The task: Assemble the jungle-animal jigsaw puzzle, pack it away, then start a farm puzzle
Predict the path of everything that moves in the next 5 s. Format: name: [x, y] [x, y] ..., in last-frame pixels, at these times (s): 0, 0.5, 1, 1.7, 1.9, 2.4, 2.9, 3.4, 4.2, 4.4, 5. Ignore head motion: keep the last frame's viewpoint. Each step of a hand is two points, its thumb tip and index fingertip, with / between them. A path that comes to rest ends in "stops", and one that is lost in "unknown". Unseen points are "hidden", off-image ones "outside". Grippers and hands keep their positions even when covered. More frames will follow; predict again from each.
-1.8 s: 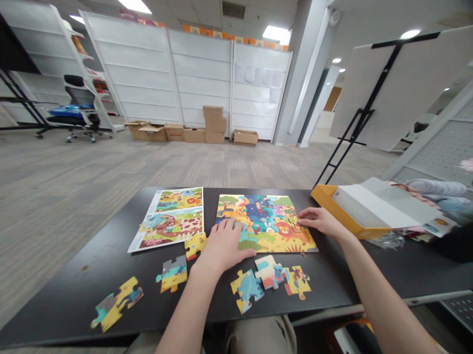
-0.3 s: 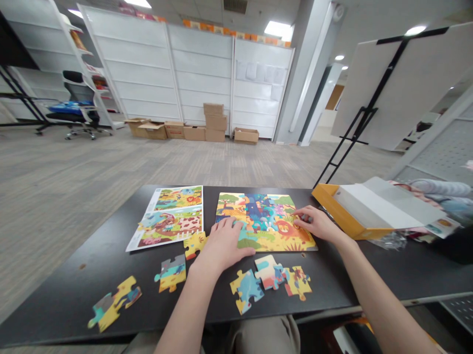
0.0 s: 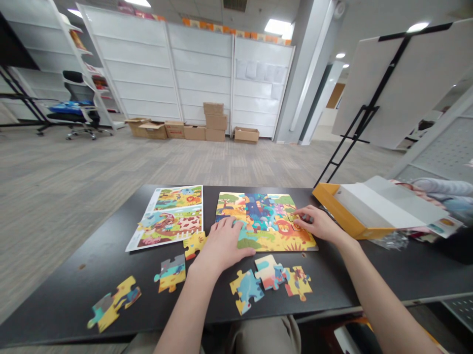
cream, teal and pink puzzle piece: [265, 270] [265, 270] [265, 270] [265, 270] [265, 270] [269, 270] [259, 263] [240, 233] [257, 208] [264, 200] [270, 196]
blue and cream puzzle piece: [279, 274] [279, 274] [279, 274] [279, 274] [279, 274] [279, 274] [268, 269] [248, 240] [250, 252] [264, 269] [272, 279]
left hand: [253, 250]/[244, 229] [255, 249]/[245, 229] [255, 248]/[246, 229] [255, 247]/[246, 229] [258, 244]/[251, 228] [274, 294]/[267, 262] [255, 274]/[261, 249] [238, 241]/[246, 218] [239, 257]/[245, 228] [251, 267]/[262, 247] [260, 256]/[262, 248]
right hand: [295, 220]/[294, 216] [294, 221]/[294, 217] [294, 219]/[293, 217] [295, 220]/[293, 219] [295, 219]/[294, 218] [297, 212]/[297, 215] [298, 212]/[298, 215] [241, 229]/[243, 223] [260, 205]/[265, 208] [268, 197]/[267, 193] [275, 192]/[275, 191]

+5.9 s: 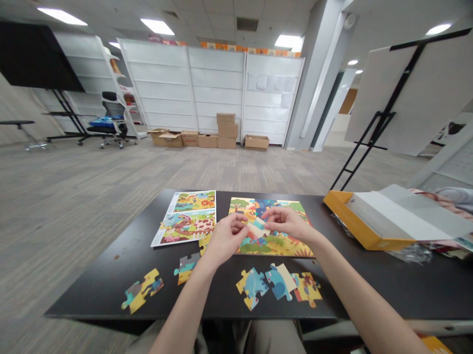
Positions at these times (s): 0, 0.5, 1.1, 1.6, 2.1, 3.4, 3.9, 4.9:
cream, teal and pink puzzle piece: [256, 228] [262, 230] [257, 218] [251, 216] [233, 216] [256, 237] [258, 230] [260, 227]
left hand: [251, 228]/[248, 223] [259, 236]/[260, 223] [261, 220]/[252, 219] [256, 222]/[247, 206] [234, 217]/[228, 208] [255, 223]/[253, 221] [254, 226]/[254, 224] [250, 229]/[253, 223]
right hand: [263, 228]/[263, 222] [270, 214]/[264, 218] [294, 190]/[287, 198] [311, 183]/[306, 190] [304, 186]/[299, 194] [262, 229]/[263, 234] [263, 228]/[270, 233] [265, 226]/[265, 223]

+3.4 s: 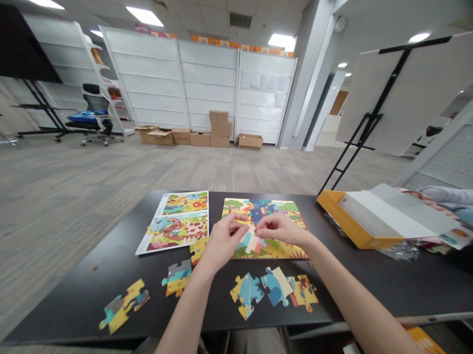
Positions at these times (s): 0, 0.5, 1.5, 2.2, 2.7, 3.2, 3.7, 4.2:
cream, teal and pink puzzle piece: [251, 241] [253, 233] [255, 230] [284, 190] [269, 193] [260, 197] [254, 202] [250, 203]
left hand: [250, 226]/[247, 223] [249, 229]/[248, 227] [244, 232]/[248, 226] [245, 247]/[239, 232] stops
right hand: [257, 233]/[258, 237] [258, 231]/[265, 235] [260, 228]/[260, 225] [288, 189]/[289, 187] [270, 189]/[268, 187] [262, 196]/[264, 192] [255, 203]/[260, 200] [256, 204]/[258, 202]

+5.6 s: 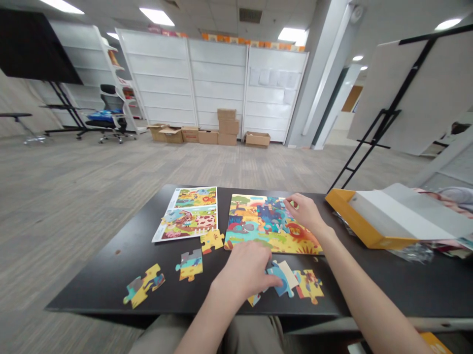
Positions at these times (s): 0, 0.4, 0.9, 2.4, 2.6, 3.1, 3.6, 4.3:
blue and cream puzzle piece: [284, 278] [284, 277] [279, 251] [274, 199] stops
left hand: [283, 285]/[269, 267] [287, 304]/[277, 266] [277, 247]/[270, 245] [249, 224]/[249, 219] [250, 225]/[250, 220] [250, 224]/[250, 222] [250, 225]/[249, 224] [263, 299]/[264, 264]
right hand: [285, 201]/[286, 206] [285, 201]/[285, 205] [288, 196]/[285, 200] [274, 198]/[276, 196] [275, 199]/[276, 197] [273, 202]/[272, 199] [274, 202]/[272, 199] [279, 189]/[278, 187]

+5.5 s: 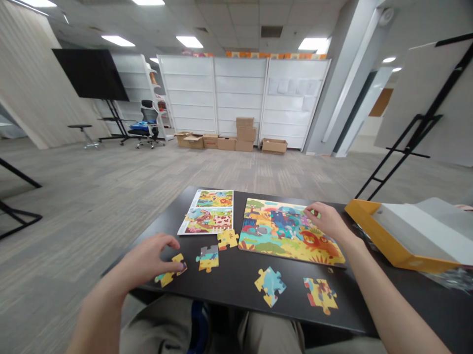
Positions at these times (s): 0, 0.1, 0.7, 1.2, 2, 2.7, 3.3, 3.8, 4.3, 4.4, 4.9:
gray, teal and yellow puzzle piece: [208, 259] [208, 259] [213, 259] [269, 226] [290, 218] [297, 217] [313, 210] [306, 215] [284, 225] stops
left hand: [184, 264]/[178, 252] [187, 268]/[185, 251] [214, 258]/[208, 252] [264, 225]/[258, 223] [261, 240]/[258, 229] [267, 248]/[264, 232] [266, 254]/[265, 232] [266, 254]/[264, 232] [248, 250]/[249, 225] [248, 250]/[249, 224] [250, 249]/[251, 230]
right hand: [306, 211]/[306, 216] [304, 212]/[304, 216] [303, 213]/[302, 217] [289, 219]/[288, 225] [292, 214]/[293, 214] [298, 214]/[298, 210] [319, 204]/[321, 202] [305, 211]/[307, 209] [289, 219]/[290, 215] stops

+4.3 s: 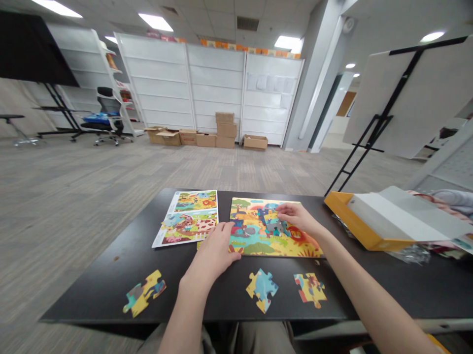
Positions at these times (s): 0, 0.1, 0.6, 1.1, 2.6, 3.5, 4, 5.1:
gray, teal and yellow puzzle piece: [272, 223] [273, 223] [272, 225] [273, 224] [238, 225] stops
left hand: [237, 254]/[236, 227] [237, 254]/[236, 227] [239, 253]/[239, 232] [238, 253]/[239, 233] [235, 241]/[234, 231] [238, 242]/[236, 234] [238, 240]/[235, 234] [236, 235]/[235, 226]
right hand: [276, 216]/[277, 213] [277, 217]/[276, 213] [277, 218]/[276, 215] [277, 218]/[277, 214] [244, 224]/[243, 222] [242, 231]/[240, 226] [238, 233]/[234, 223] [238, 231]/[234, 225]

